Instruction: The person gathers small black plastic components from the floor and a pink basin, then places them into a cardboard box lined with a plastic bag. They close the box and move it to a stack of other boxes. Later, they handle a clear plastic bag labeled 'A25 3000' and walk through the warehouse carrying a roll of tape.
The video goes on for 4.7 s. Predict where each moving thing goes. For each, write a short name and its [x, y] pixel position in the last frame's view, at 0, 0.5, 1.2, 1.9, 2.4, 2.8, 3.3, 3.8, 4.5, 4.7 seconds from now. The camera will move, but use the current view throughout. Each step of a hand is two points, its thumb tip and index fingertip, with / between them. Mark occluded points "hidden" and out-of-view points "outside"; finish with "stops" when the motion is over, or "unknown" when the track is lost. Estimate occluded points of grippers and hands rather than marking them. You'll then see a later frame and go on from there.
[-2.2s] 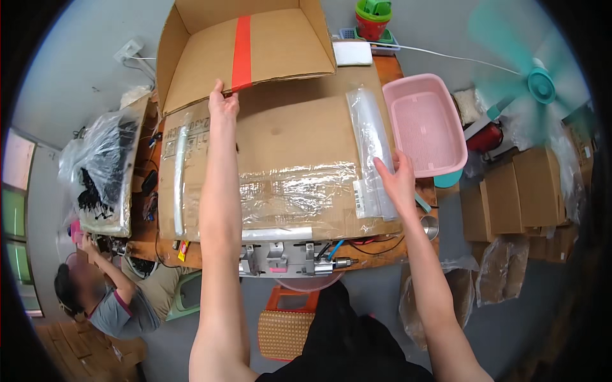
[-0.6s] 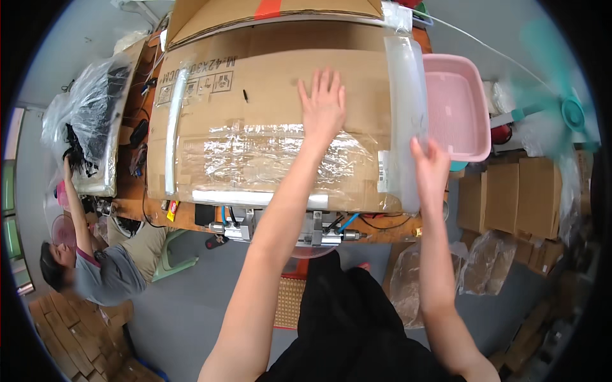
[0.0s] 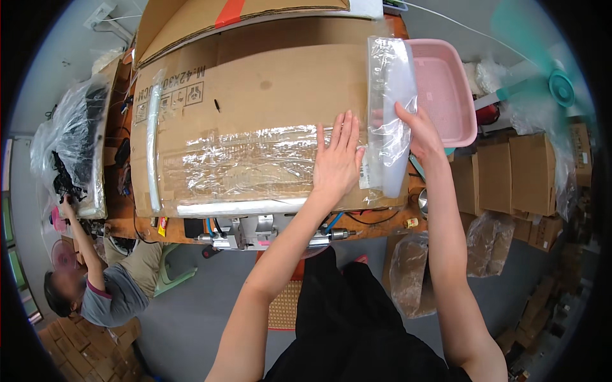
clear zip bag labeled A25 3000: [392, 115] [387, 119] [391, 115] [390, 115] [342, 123] [337, 124] [329, 142] [314, 137] [309, 139] [331, 100]
strip of clear tape: hidden hidden hidden hidden hidden [375, 190] [363, 189] [355, 191] [272, 63] [272, 63]
left hand: [363, 149]/[355, 118] [363, 148]/[356, 119] [364, 151]/[356, 122] [366, 173]/[358, 144] [358, 192]/[359, 167] [344, 185]/[323, 164] [374, 178]/[394, 169] [355, 181]/[362, 177] [296, 149]/[264, 135] [352, 145]/[343, 121]
right hand: [395, 102]/[386, 101] [387, 164]/[388, 149] [403, 163]/[407, 146] [399, 169]/[405, 156] [409, 187]/[409, 167] [373, 203]/[382, 192] [373, 201]/[377, 201] [372, 200]/[375, 202] [365, 167]/[377, 144] [327, 90]/[350, 67]

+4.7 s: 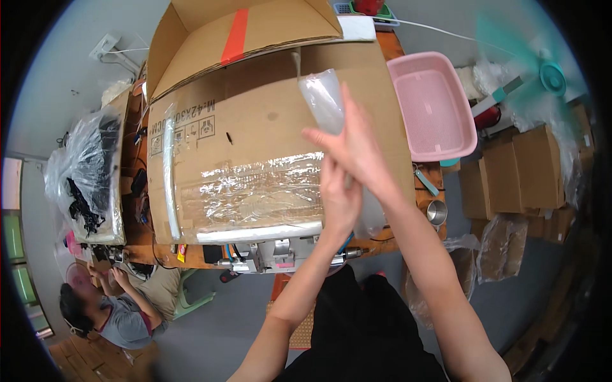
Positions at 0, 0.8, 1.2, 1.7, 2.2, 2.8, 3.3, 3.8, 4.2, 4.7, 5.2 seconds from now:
clear zip bag labeled A25 3000: [333, 129] [398, 129] [391, 138] [426, 158] [515, 194] [450, 299] [388, 261] [403, 258] [409, 245] [405, 256] [401, 256]
strip of clear tape: [297, 65] [357, 51] [360, 132] [299, 201] [280, 160] [240, 177] [246, 127] [383, 98] [383, 114] [373, 122] [373, 117]
left hand: [356, 169]/[345, 148] [346, 50]/[342, 46] [338, 144]/[338, 142] [214, 216]/[218, 214] [233, 132]/[226, 132] [237, 179]/[218, 160] [239, 116]/[243, 109] [359, 32]/[356, 28] [361, 46]/[358, 39] [344, 54]/[341, 42] [379, 149]/[379, 117]
right hand: [327, 120]/[347, 96] [411, 68]/[404, 77] [409, 80]/[405, 81] [462, 118]/[462, 118] [566, 200]/[562, 190] [474, 267]/[456, 268] [379, 266]/[387, 260] [376, 252]/[383, 246] [373, 241]/[379, 239] [373, 236]/[379, 238] [367, 241]/[373, 242]

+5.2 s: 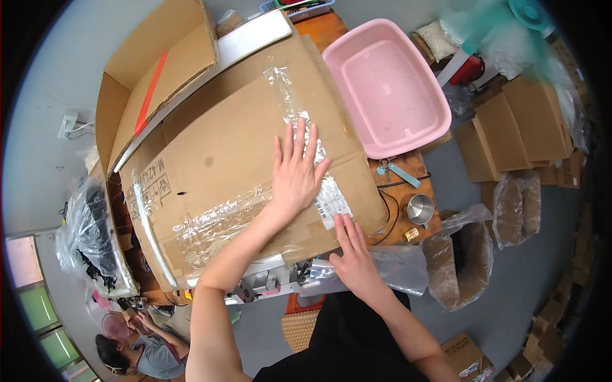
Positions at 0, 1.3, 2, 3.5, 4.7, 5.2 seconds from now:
clear zip bag labeled A25 3000: [378, 271] [450, 330] outside outside outside outside
left hand: [327, 160]/[316, 125] [410, 346]/[403, 343] outside outside outside outside
right hand: [337, 262]/[344, 262] [505, 312]/[495, 309] outside outside outside outside

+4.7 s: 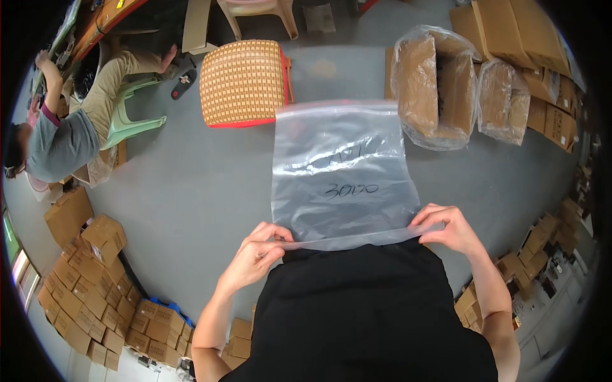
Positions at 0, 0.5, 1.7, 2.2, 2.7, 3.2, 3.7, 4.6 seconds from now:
clear zip bag labeled A25 3000: [340, 174] [346, 198] [343, 179] [341, 191] [338, 207] [336, 218] [339, 208] [331, 163]
left hand: [291, 253]/[299, 245] [280, 267]/[288, 246] [243, 233]/[236, 205] [287, 249]/[303, 223] [288, 274]/[297, 262] [293, 294]/[303, 275] [285, 265]/[303, 249] [270, 203]/[280, 181]
right hand: [420, 238]/[422, 233] [420, 260]/[418, 237] [435, 228]/[436, 219] [423, 239]/[429, 244] [422, 266]/[429, 263] [413, 273]/[413, 267] [416, 276]/[400, 256] [404, 194]/[399, 182]

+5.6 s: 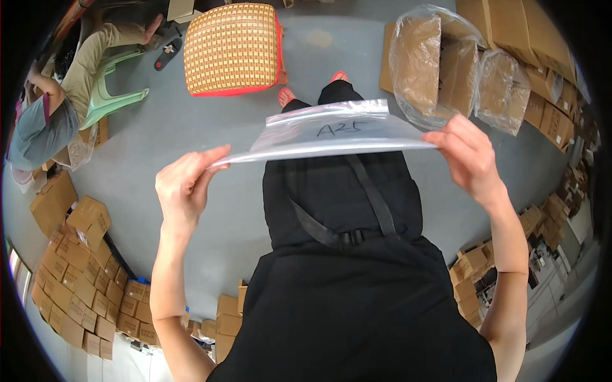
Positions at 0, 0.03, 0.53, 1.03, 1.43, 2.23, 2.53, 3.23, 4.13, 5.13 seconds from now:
clear zip bag labeled A25 3000: [330, 134] [328, 137] [336, 151] [337, 165] [337, 180] [342, 145] [345, 157] [349, 171] [356, 175] [357, 182]
left hand: [216, 169]/[218, 154] [217, 173]/[220, 155] [295, 186]/[311, 166] [304, 225]/[308, 215] [298, 232]/[305, 223] [288, 173]/[294, 158] [294, 214]/[294, 203] [293, 226]/[302, 206] [294, 209]/[299, 197] [294, 211]/[306, 195]
right hand: [440, 146]/[434, 135] [438, 151]/[433, 141] [423, 181]/[422, 167] [423, 205]/[420, 198] [410, 229]/[409, 221] [429, 165]/[425, 157] [426, 207]/[425, 202] [419, 224]/[420, 211] [420, 221]/[421, 206] [427, 215]/[421, 206]

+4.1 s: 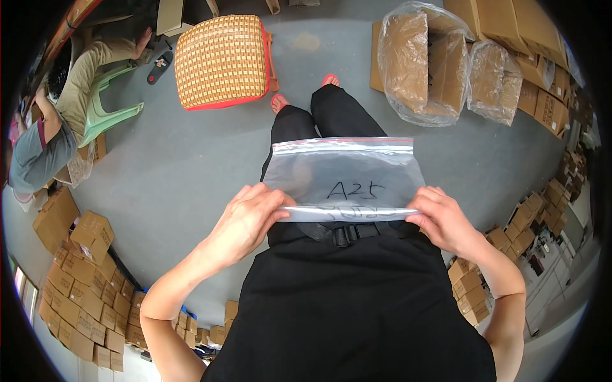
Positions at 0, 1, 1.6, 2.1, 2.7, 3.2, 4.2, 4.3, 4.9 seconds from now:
clear zip bag labeled A25 3000: [344, 181] [345, 188] [337, 192] [333, 170] [350, 155] [334, 183] [309, 231] [308, 227] [298, 225]
left hand: [287, 217]/[291, 206] [288, 219]/[298, 203] [288, 237]/[292, 208] [290, 193]/[292, 185] [351, 186]/[351, 183] [338, 205]/[340, 195] [323, 243]/[316, 237] [320, 240]/[313, 234] [313, 241]/[307, 235]
right hand: [409, 221]/[410, 207] [416, 215]/[410, 207] [401, 222]/[396, 207] [390, 165]/[380, 159] [356, 108]/[355, 102] [306, 158]/[303, 151] [294, 225]/[290, 215] [295, 216]/[288, 208] [288, 210]/[283, 203]

